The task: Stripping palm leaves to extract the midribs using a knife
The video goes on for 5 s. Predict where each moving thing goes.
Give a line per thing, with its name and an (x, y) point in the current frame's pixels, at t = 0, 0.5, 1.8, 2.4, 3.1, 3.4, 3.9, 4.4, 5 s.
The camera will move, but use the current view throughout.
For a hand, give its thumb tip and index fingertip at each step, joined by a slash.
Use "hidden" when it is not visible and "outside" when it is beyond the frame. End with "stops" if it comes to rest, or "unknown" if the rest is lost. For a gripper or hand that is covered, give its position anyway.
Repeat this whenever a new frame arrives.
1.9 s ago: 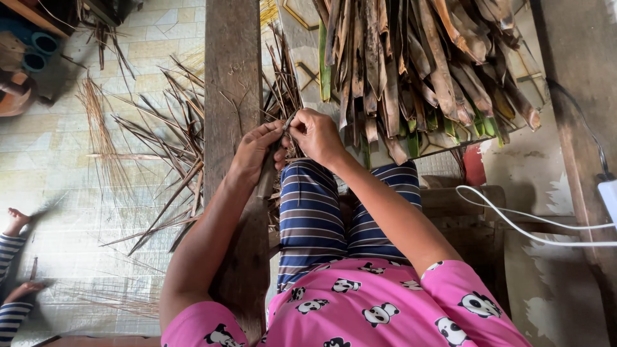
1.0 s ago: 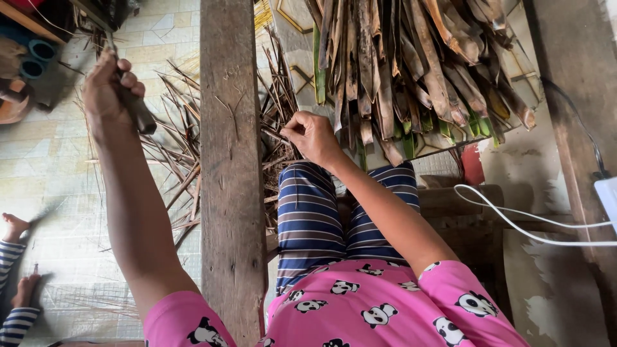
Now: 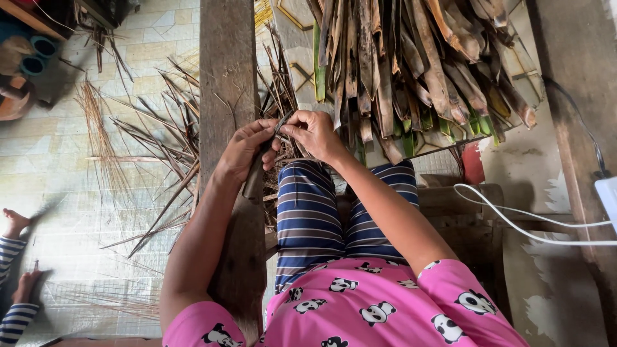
small knife with dark handle: (262, 154) (263, 154) (263, 163) (214, 140) (159, 120) (254, 158) (261, 158) (230, 143) (173, 93)
thin palm leaf midrib: (275, 127) (273, 128) (255, 119) (250, 118) (259, 123) (260, 115) (269, 127) (258, 128) (257, 123)
left hand: (273, 129)/(277, 123) (273, 128)/(275, 124) (268, 130)/(269, 129) (213, 104)/(215, 105) (152, 76)/(158, 78) (259, 129)/(263, 122) (271, 132)/(274, 125) (232, 112)/(235, 106) (172, 59)/(176, 52)

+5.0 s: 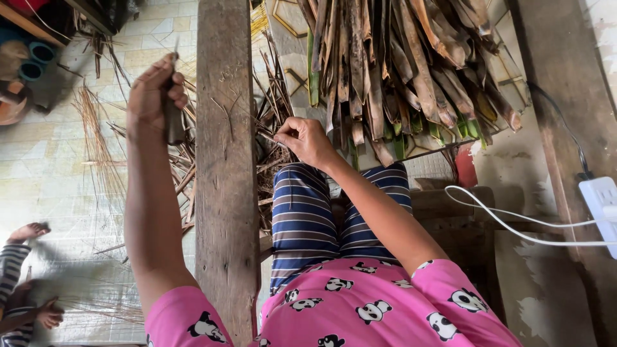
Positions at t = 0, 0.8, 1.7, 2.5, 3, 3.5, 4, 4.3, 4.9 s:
small knife with dark handle: (172, 99) (164, 121) (162, 98) (230, 152) (259, 166) (258, 167) (241, 162) (196, 143) (170, 140)
thin palm leaf midrib: (255, 128) (254, 125) (252, 127) (257, 114) (261, 122) (260, 127) (257, 131) (241, 121) (254, 125)
left hand: (171, 66)/(174, 59) (184, 103)/(186, 114) (180, 112)/(167, 101) (229, 127)/(233, 127) (265, 143)/(271, 129) (265, 141)/(270, 129) (244, 133)/(247, 125) (193, 110)/(195, 101) (159, 100)/(163, 86)

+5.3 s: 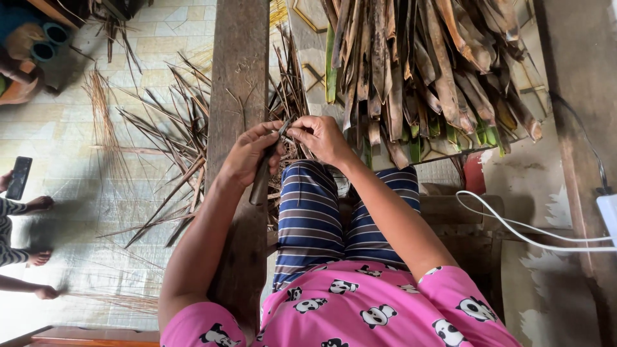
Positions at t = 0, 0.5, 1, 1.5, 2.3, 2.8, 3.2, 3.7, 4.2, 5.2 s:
small knife with dark handle: (267, 159) (251, 151) (180, 101) (210, 138) (260, 158) (256, 155) (220, 141) (109, 91) (176, 112) (258, 143)
thin palm leaf midrib: (272, 122) (272, 127) (266, 120) (269, 118) (271, 128) (270, 125) (267, 124) (256, 115) (259, 112) (273, 120)
left hand: (276, 134)/(280, 125) (258, 125)/(262, 120) (178, 66)/(185, 59) (215, 99)/(220, 104) (266, 131)/(269, 123) (262, 130)/(265, 125) (218, 108)/(221, 101) (94, 62)/(89, 51) (179, 126)/(180, 127) (262, 117)/(268, 105)

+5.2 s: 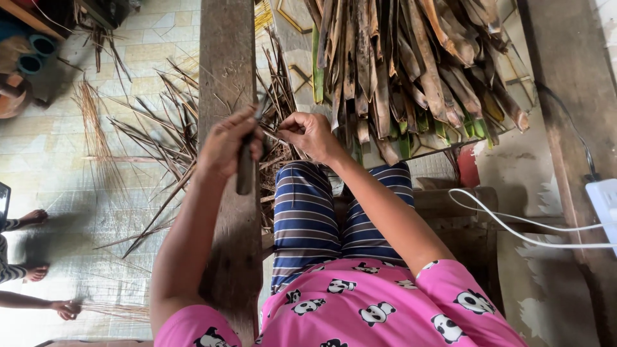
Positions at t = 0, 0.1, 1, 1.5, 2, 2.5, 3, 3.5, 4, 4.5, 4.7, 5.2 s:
small knife with dark handle: (248, 149) (231, 143) (255, 159) (204, 133) (210, 145) (267, 160) (264, 160) (250, 153) (173, 101) (253, 161) (261, 159) (249, 153)
thin palm leaf midrib: (261, 125) (258, 123) (262, 130) (242, 112) (238, 99) (239, 105) (239, 104) (245, 107) (244, 110) (250, 114) (249, 112) (250, 107)
left hand: (250, 122)/(255, 110) (233, 111)/(238, 100) (265, 136)/(267, 128) (204, 98)/(207, 93) (206, 101)/(213, 103) (270, 130)/(272, 128) (270, 131)/(271, 131) (252, 122)/(253, 122) (164, 71)/(170, 73) (255, 133)/(258, 125) (270, 133)/(272, 129) (255, 122)/(257, 122)
right hand: (272, 134)/(276, 129) (272, 135)/(275, 129) (276, 136)/(278, 133) (274, 139)/(276, 138) (272, 134)/(275, 133) (277, 134)/(277, 134) stops

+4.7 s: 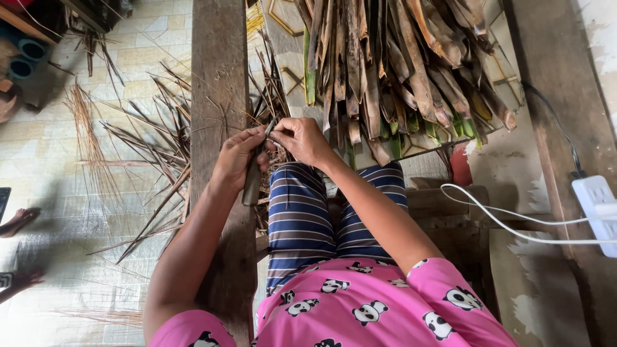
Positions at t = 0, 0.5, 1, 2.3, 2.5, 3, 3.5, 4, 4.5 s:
small knife with dark handle: (255, 160) (243, 154) (189, 119) (204, 141) (188, 130) (243, 158) (178, 116) (249, 166) (234, 150)
thin palm leaf midrib: (242, 114) (243, 109) (238, 130) (239, 131) (239, 130) (247, 120) (239, 130) (243, 118) (242, 110)
left hand: (263, 134)/(266, 130) (248, 123)/(250, 124) (189, 82)/(193, 83) (204, 105)/(207, 101) (191, 97)/(195, 94) (248, 130)/(251, 127) (173, 82)/(178, 80) (254, 138)/(257, 132) (242, 121)/(244, 119)

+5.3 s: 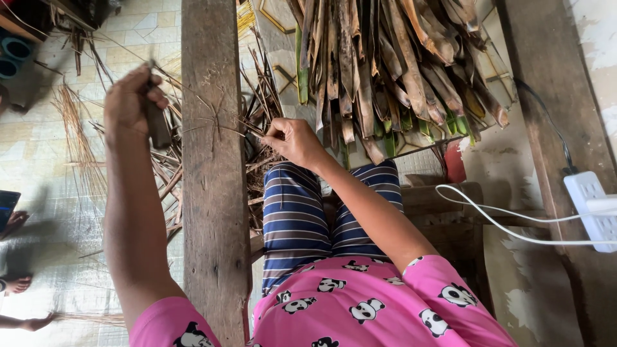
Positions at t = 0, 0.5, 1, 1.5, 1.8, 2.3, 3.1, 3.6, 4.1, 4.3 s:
small knife with dark handle: (153, 106) (239, 164) (200, 139) (231, 161) (217, 145) (233, 157) (218, 154) stops
thin palm leaf midrib: (231, 128) (240, 120) (234, 131) (240, 120) (238, 132) (234, 112) (234, 130) (232, 126) (232, 123) (236, 122)
left hand: (147, 71)/(151, 65) (246, 136)/(250, 129) (200, 100)/(205, 101) (234, 129)/(238, 127) (218, 110)/(222, 110) (236, 127)/(239, 122) (212, 129)/(214, 125) (206, 131)/(210, 119) (211, 136)/(211, 119) (219, 137)/(222, 123)

